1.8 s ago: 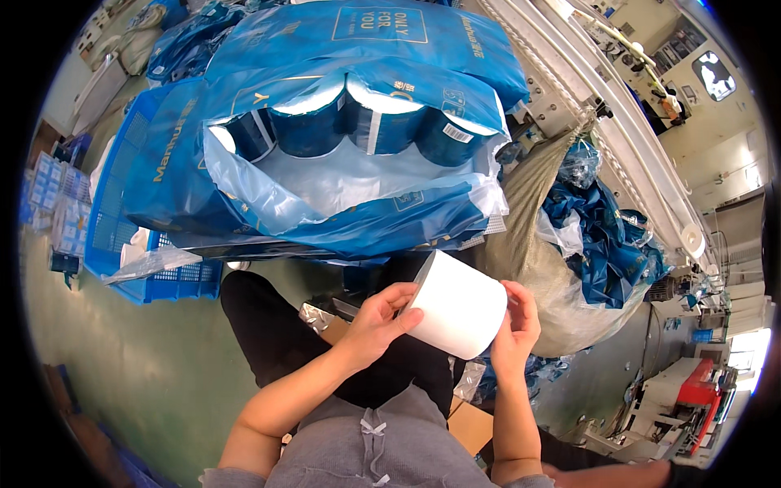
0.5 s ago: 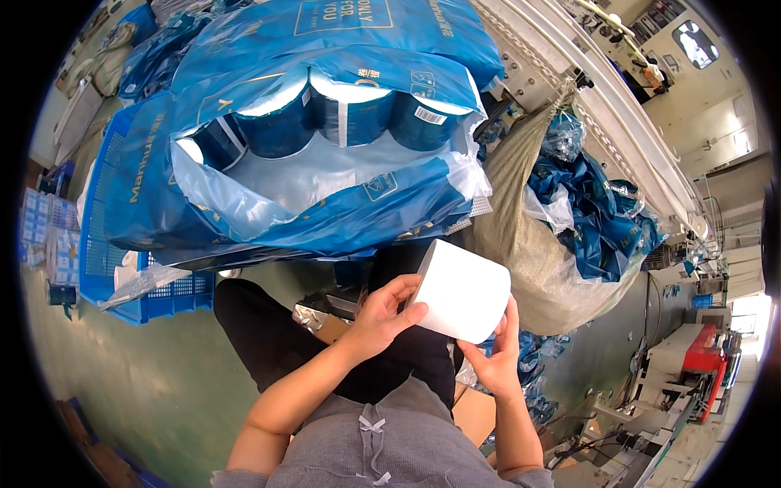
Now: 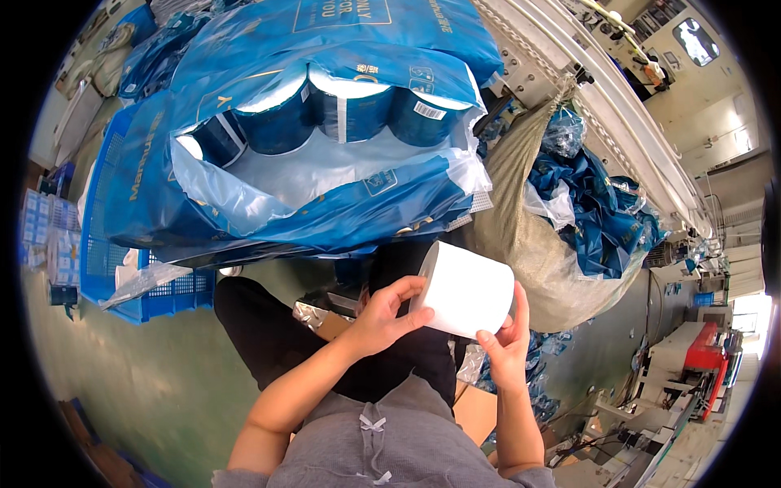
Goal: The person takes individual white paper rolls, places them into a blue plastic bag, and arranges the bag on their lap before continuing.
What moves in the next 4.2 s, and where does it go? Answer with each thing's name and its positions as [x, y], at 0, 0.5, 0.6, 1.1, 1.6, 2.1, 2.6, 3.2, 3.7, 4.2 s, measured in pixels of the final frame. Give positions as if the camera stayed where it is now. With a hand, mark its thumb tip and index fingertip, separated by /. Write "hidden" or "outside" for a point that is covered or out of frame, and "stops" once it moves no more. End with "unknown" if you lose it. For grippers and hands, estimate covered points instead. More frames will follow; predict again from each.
white paper roll: [467, 290] [466, 288] [463, 291] [475, 286] [488, 285] [532, 259] [601, 226] [610, 201] [554, 234] [512, 242]
left hand: [433, 315]/[436, 285] [435, 316]/[438, 284] [433, 327]/[436, 288] [444, 314]/[449, 281] [459, 316]/[464, 280] [514, 273]/[511, 248] [569, 228]/[578, 205] [561, 219]/[575, 167] [526, 244]/[520, 196] [480, 269]/[467, 269]
right hand: [480, 329]/[513, 283] [476, 334]/[509, 286] [493, 324]/[512, 282] [476, 334]/[511, 287] [512, 318]/[533, 279] [514, 315]/[563, 275] [587, 287]/[632, 256] [589, 270]/[636, 242] [570, 283]/[604, 236] [549, 276]/[557, 248]

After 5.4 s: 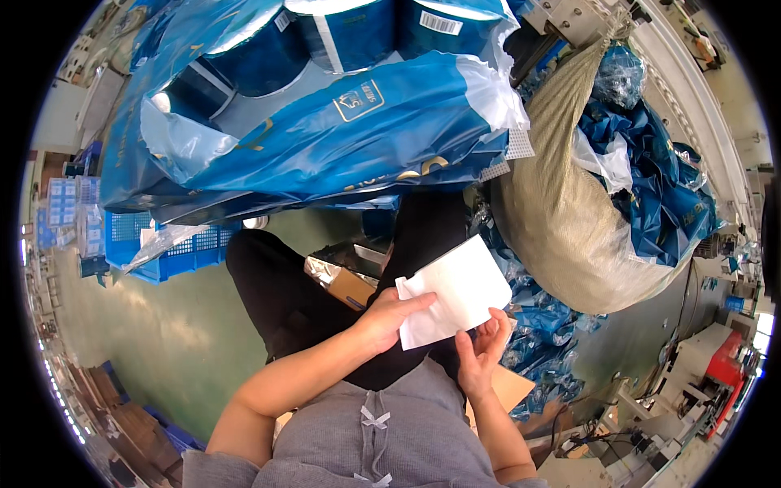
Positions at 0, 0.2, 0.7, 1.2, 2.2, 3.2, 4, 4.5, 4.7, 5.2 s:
white paper roll: [464, 283] [462, 284] [454, 288] [472, 283] [428, 303] [454, 283] [444, 281] [450, 277] [443, 289] [299, 292]
torn white paper sheets: [417, 317] [405, 322] [402, 339] [396, 348] [370, 333] [387, 335] [376, 353] [349, 343] [334, 306] [265, 309]
left hand: [433, 296]/[436, 289] [416, 309]/[421, 297] [401, 329]/[401, 315] [383, 362]/[384, 345] [381, 322]/[381, 295] [365, 338]/[384, 298] [354, 354]/[358, 358] [327, 340]/[328, 334] [318, 314]/[320, 289] [275, 303]/[267, 287]
right hand: [461, 332]/[495, 303] [485, 316]/[512, 288] [468, 310]/[497, 285] [503, 293]/[513, 280] [424, 361]/[429, 345] [467, 309]/[498, 279] [442, 311]/[482, 279] [450, 305]/[493, 269] [433, 334]/[473, 294] [366, 353]/[372, 290]

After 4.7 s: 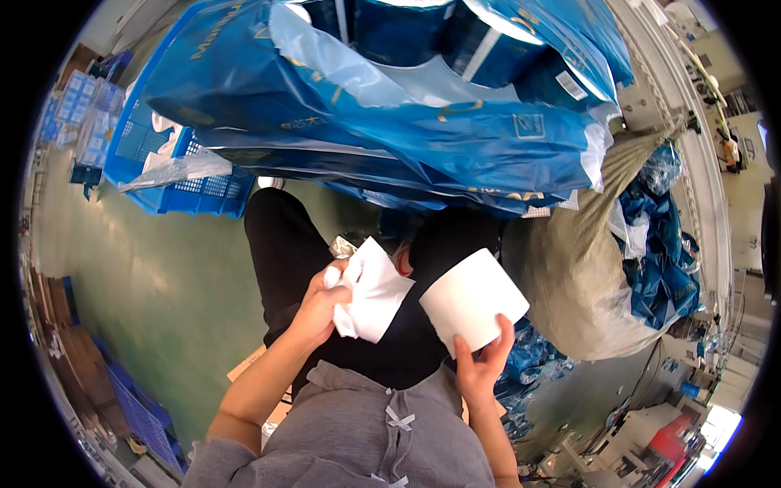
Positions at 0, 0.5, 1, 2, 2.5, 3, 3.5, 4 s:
white paper roll: [475, 303] [347, 270] hidden hidden hidden hidden hidden hidden
torn white paper sheets: [369, 293] [298, 279] hidden hidden hidden hidden hidden hidden
white paper roll: [398, 29] [398, 29] [398, 29] [548, 202] [471, 283] [470, 292] [488, 281] [471, 284]
blue plastic roll wrapper: [398, 34] [398, 34] [398, 34] [543, 197] [472, 283] [471, 292] hidden hidden
left hand: [350, 297]/[358, 273] [317, 275]/[306, 255] [137, 111]/[127, 95] [475, 249]/[464, 157] [480, 288]/[464, 285] [469, 262]/[446, 268] [501, 314]/[499, 281] [464, 296]/[460, 267]
right hand: [454, 342]/[500, 312] [401, 347]/[438, 287] [412, 314]/[412, 292] [506, 292]/[539, 255] [491, 337]/[495, 314] [490, 328]/[498, 308] [506, 304]/[516, 292] [507, 317]/[505, 309]

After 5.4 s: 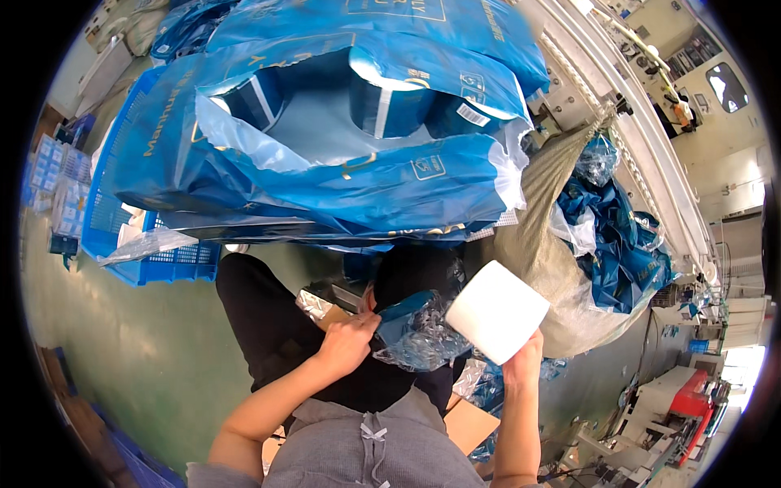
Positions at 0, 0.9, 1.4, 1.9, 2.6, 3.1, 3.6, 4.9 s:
white paper roll: [497, 312] [548, 294] [570, 275] [510, 291] [487, 287] [459, 296] [463, 303] [621, 189]
blue plastic roll wrapper: [417, 332] [462, 337] [479, 336] hidden hidden hidden hidden hidden
left hand: [365, 335]/[376, 318] [435, 335]/[443, 316] [434, 324]/[443, 309] [446, 316]/[451, 273] [441, 301]/[448, 269] [379, 261]/[449, 256] [421, 276]/[450, 256] [398, 297]/[417, 302]
right hand: [513, 320]/[513, 304] [549, 315]/[526, 303] [568, 301]/[536, 297] [526, 310]/[549, 281] [503, 308]/[538, 279] [481, 319]/[522, 277] [492, 321]/[519, 292] [653, 220]/[648, 197]

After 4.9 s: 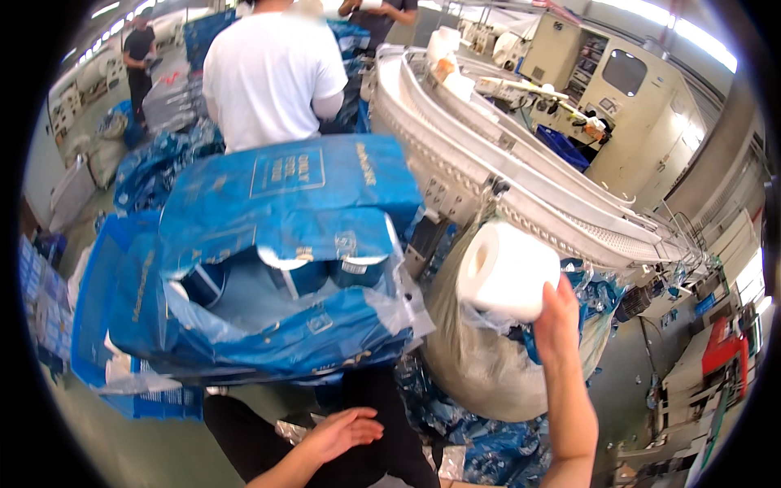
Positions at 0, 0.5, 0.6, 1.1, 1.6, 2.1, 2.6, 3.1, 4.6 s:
white paper roll: [508, 272] [543, 184] [542, 190] [588, 213] [633, 277] [633, 277] [633, 277] [633, 277] hidden
white paper roll: [359, 270] [359, 270] [359, 270] [359, 270] [359, 270] [359, 268] [370, 303] [354, 444] [386, 448]
blue plastic roll wrapper: [359, 273] [359, 273] [359, 273] [359, 273] [359, 273] [357, 271] [376, 287] [355, 444] [369, 441]
left hand: [352, 412]/[372, 414] [309, 449]/[315, 448] [311, 451]/[317, 449] [324, 444]/[330, 447] [322, 453]/[328, 453] [319, 450]/[326, 450] [309, 446]/[311, 426] [335, 442]/[322, 421] [385, 459]/[372, 425]
right hand: [547, 284]/[545, 261] [556, 184]/[563, 182] [557, 186]/[559, 188] [579, 206]/[587, 198] [333, 320]/[322, 311] [372, 268]/[368, 240] [405, 307]/[418, 231] [376, 426]/[375, 410] [400, 464]/[403, 422]

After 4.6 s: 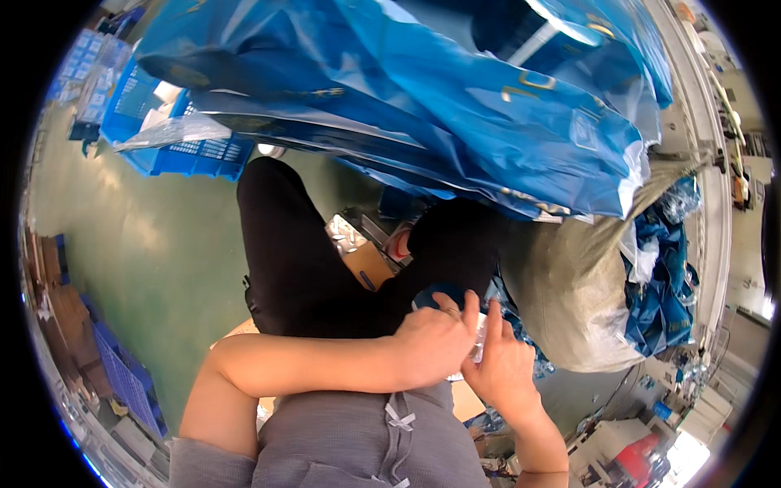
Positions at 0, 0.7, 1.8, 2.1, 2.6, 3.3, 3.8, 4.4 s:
white paper roll: [458, 322] [454, 343] [492, 321] [551, 337] [531, 334] [466, 298] [475, 284] [465, 283]
blue plastic roll wrapper: [442, 303] [449, 307] [456, 309] [460, 315] [455, 334] [506, 377] hidden hidden
left hand: [453, 340]/[466, 290] [415, 338]/[446, 296] [431, 312]/[413, 319] [413, 294]/[395, 302] [478, 316]/[482, 272] [412, 227]/[438, 239] [444, 295]/[451, 278] [439, 273]/[449, 274]
right hand: [460, 353]/[498, 304] [501, 351]/[488, 317] [501, 343]/[515, 323] [554, 352]/[549, 335] [545, 342]/[537, 321] [543, 363]/[563, 348] [524, 310]/[505, 289] [510, 303]/[497, 280]

